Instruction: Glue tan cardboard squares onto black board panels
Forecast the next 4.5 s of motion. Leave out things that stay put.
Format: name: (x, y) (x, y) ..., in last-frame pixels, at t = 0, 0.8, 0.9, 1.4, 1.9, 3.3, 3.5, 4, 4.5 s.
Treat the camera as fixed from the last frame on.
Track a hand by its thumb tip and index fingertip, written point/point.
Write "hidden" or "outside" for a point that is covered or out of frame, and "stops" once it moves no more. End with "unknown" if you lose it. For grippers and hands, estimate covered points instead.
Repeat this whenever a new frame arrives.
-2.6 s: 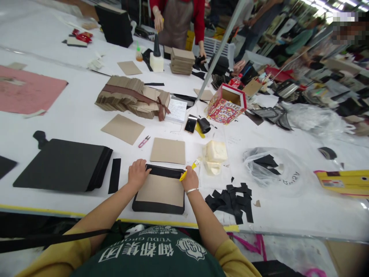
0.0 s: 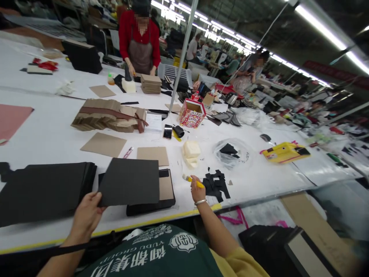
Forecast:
yellow-handled glue brush: (194, 182) (200, 165) (203, 167) (211, 165) (147, 154) (183, 154) (188, 154) (171, 157) (183, 176)
black board panel: (130, 182) (155, 188) (154, 192) stops
tan cardboard square: (153, 155) (153, 155) (153, 155) (153, 155) (153, 155) (153, 155) (154, 155) (147, 147) (156, 182)
left hand: (101, 192)/(101, 189) (135, 198)/(127, 197) (132, 196)/(124, 193) (159, 164)/(156, 162) (164, 163)/(163, 160) (160, 163)/(159, 160) (159, 157)/(159, 157) (140, 148)/(137, 151) (133, 184)/(133, 187)
right hand: (194, 180)/(191, 177) (199, 164)/(199, 163) (200, 165)/(200, 165) (205, 161)/(205, 163) (146, 153)/(145, 155) (181, 152)/(179, 153) (186, 151)/(184, 149) (165, 156)/(168, 156) (177, 177)/(179, 176)

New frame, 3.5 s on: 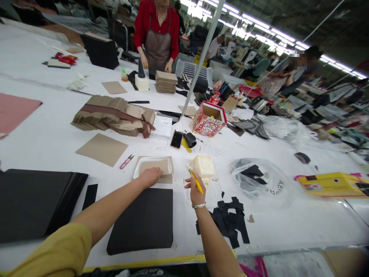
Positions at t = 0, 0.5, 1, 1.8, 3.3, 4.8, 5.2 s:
yellow-handled glue brush: (195, 181) (172, 185) (185, 216) (175, 212) (171, 206) (156, 195) (210, 215)
tan cardboard square: (154, 168) (142, 164) (148, 213) (144, 212) stops
left hand: (158, 176)/(158, 175) (125, 174)/(122, 176) (111, 222)/(114, 222) (114, 219)/(115, 224) (113, 220)/(112, 224) (136, 235)/(145, 223) (138, 232)/(146, 222)
right hand: (193, 178)/(192, 172) (164, 183)/(168, 182) (176, 216)/(179, 213) (170, 210)/(171, 208) (167, 211)/(168, 208) (154, 194)/(154, 195) (204, 213)/(202, 209)

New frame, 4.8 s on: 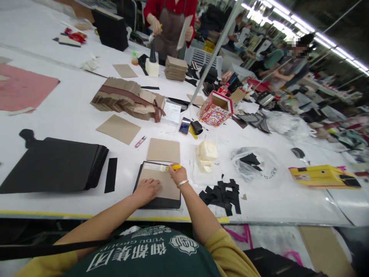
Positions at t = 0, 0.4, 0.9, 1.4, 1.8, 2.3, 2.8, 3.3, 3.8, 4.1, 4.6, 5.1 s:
yellow-handled glue brush: (172, 168) (216, 185) (208, 200) (207, 195) (210, 199) (209, 194) (202, 189) (194, 183) (171, 186) (168, 187) (187, 187) (188, 172)
black fabric strip: hidden hidden hidden (203, 196) (203, 199) (202, 195) (191, 201) (171, 191) (170, 190) (169, 189) (167, 188) (166, 171)
left hand: (156, 196)/(162, 188) (157, 194)/(163, 189) (160, 195)/(163, 189) (160, 193)/(163, 187) (160, 194)/(164, 190) (168, 195)/(172, 188) (181, 200)/(184, 182) (169, 190)/(172, 190) (158, 189)/(159, 187) (161, 188)/(159, 187) (152, 185)/(149, 189) (150, 168)/(148, 173)
right hand: (171, 167)/(170, 168) (212, 183)/(209, 182) (206, 201)/(205, 198) (203, 193)/(203, 191) (209, 205)/(205, 199) (205, 195)/(204, 191) (195, 195)/(198, 191) (182, 189)/(188, 182) (162, 196)/(166, 187) (165, 193)/(164, 189) (181, 187)/(183, 185) (182, 171)/(184, 169)

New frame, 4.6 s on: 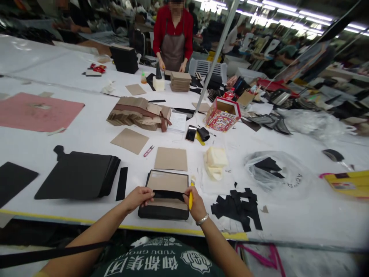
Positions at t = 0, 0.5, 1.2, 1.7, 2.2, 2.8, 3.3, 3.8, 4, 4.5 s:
yellow-handled glue brush: (191, 195) (193, 179) (190, 176) (189, 176) (187, 177) (186, 184) (172, 183) (180, 183) (164, 180) (183, 185)
black fabric strip: (168, 195) (169, 179) (168, 175) stops
left hand: (155, 192)/(153, 197) (154, 176)/(153, 181) (153, 173)/(151, 178) (153, 173)/(151, 179) (157, 177)/(157, 170) (164, 191)/(164, 175) (160, 190)/(159, 176) (163, 187)/(163, 174) (162, 188)/(163, 175) (166, 190)/(163, 174)
right hand: (185, 195)/(187, 193) (187, 179)/(189, 177) (185, 175)/(187, 173) (185, 175)/(186, 173) (182, 178)/(181, 174) (184, 186)/(180, 181) (170, 188)/(166, 183) (177, 185)/(174, 179) (162, 183)/(161, 176) (183, 186)/(180, 182)

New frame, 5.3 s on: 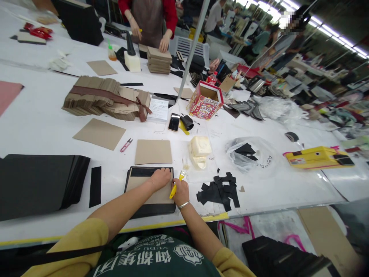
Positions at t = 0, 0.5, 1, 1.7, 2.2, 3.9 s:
yellow-handled glue brush: (177, 185) (175, 173) (185, 172) (174, 167) (173, 170) (164, 191)
black fabric strip: (150, 172) (143, 169) (149, 168) (151, 171) (151, 171) (147, 174)
black board panel: (32, 185) (32, 185) (32, 185) (32, 185) (32, 185) (94, 182)
left hand: (168, 175)/(168, 176) (137, 170)/(138, 170) (146, 172)/(147, 171) (153, 185)/(157, 177) (162, 188)/(164, 175) (47, 196)/(49, 189)
right hand: (173, 184)/(173, 182) (173, 169)/(170, 170) (179, 169)/(178, 168) (168, 167)/(173, 165) (170, 170)/(171, 167) (154, 194)/(158, 183)

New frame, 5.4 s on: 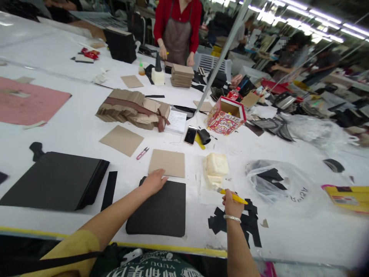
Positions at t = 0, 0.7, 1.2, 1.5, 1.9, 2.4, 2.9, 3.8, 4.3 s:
yellow-handled glue brush: (232, 196) (161, 157) (189, 154) (189, 162) (203, 177) (190, 180) (195, 193) (191, 212) (190, 210)
tan cardboard square: (167, 163) (167, 163) (167, 163) (167, 163) (167, 163) (159, 148) (157, 171) (160, 203) (158, 202)
left hand: (167, 177)/(166, 172) (178, 178)/(172, 173) (174, 174)/(171, 171) (172, 177)/(174, 169) (173, 175)/(172, 171) (153, 155)/(152, 155) (136, 181)/(131, 171) (133, 208)/(135, 209) (135, 206)/(135, 210)
right hand: (227, 189)/(222, 191) (159, 156)/(158, 157) (186, 151)/(185, 155) (188, 160)/(187, 163) (200, 173)/(198, 172) (186, 177)/(185, 176) (185, 190)/(190, 187) (185, 210)/(187, 208) (184, 208)/(186, 206)

